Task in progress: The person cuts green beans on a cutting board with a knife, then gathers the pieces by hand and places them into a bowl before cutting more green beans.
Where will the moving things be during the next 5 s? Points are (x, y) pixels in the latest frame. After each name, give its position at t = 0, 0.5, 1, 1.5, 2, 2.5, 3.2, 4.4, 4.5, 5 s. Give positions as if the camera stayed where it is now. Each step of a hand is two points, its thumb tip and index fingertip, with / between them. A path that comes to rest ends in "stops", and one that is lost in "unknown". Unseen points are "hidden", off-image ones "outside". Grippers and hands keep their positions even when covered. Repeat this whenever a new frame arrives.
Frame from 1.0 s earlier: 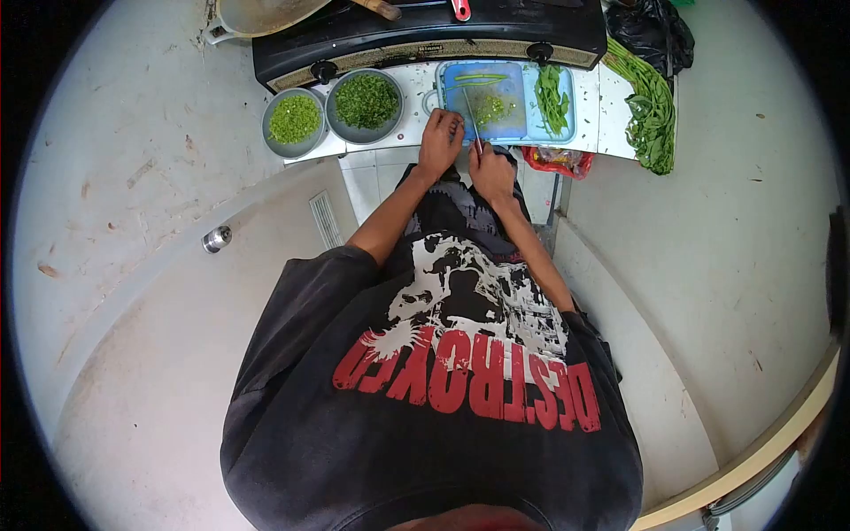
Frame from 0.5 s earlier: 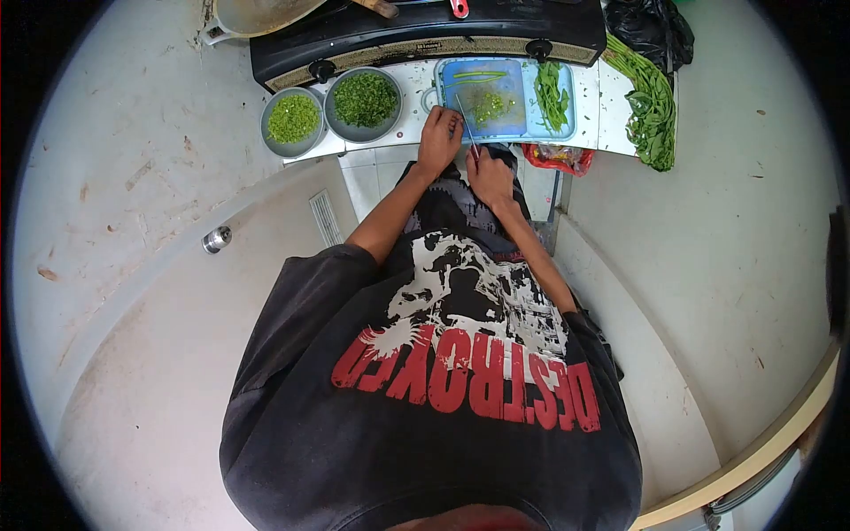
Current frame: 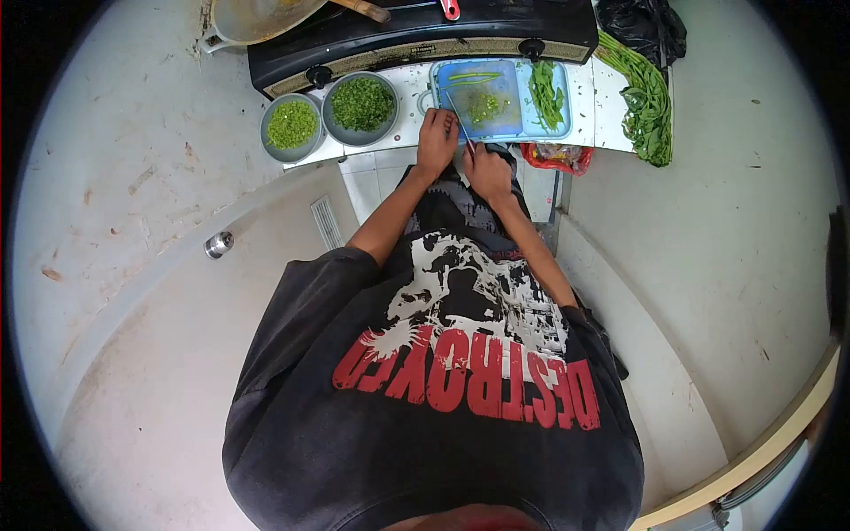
red-handled knife: (462, 127) (471, 129) (471, 134) (495, 121) (499, 130) (511, 139) (508, 126) (540, 138) (540, 140) (552, 108)
small bunch of green beans: (474, 77) (474, 77) (474, 77) (474, 77) (474, 77) (474, 77) (474, 77) (478, 77) (477, 80) (488, 99)
left hand: (454, 123)/(454, 118) (458, 123)/(460, 116) (445, 118)/(448, 106) (458, 120)/(460, 108) (479, 140)/(499, 118) (471, 130)/(474, 94) (450, 106)/(448, 86) (470, 87)/(472, 78) (469, 89)/(468, 80) (487, 96)/(493, 101)
right hand: (465, 151)/(478, 154) (471, 151)/(482, 154) (473, 159)/(485, 162) (496, 140)/(507, 144) (512, 153)/(521, 151) (518, 163)/(527, 161) (500, 141)/(504, 152) (530, 154)/(530, 161) (529, 156)/(530, 162) (530, 126)/(525, 133)

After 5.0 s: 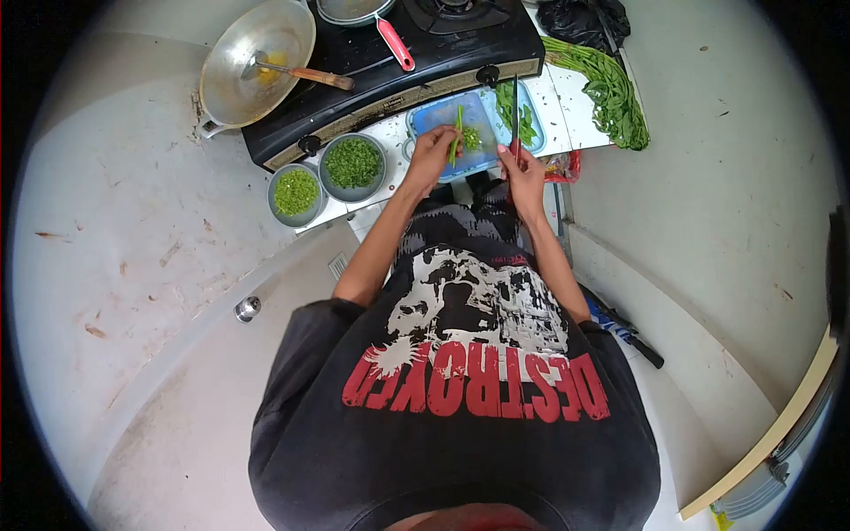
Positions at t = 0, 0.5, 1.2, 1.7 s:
red-handled knife: (515, 126) (482, 80) (507, 99) (491, 154)
small bunch of green beans: (457, 134) (464, 128) (471, 145) (437, 159)
left hand: (455, 132)/(463, 135) (466, 139)/(463, 134) (472, 146)/(475, 141) (441, 162)/(436, 153)
right hand: (499, 149)/(498, 156) (469, 121)/(470, 116) (506, 135)/(502, 131) (500, 173)/(506, 173)

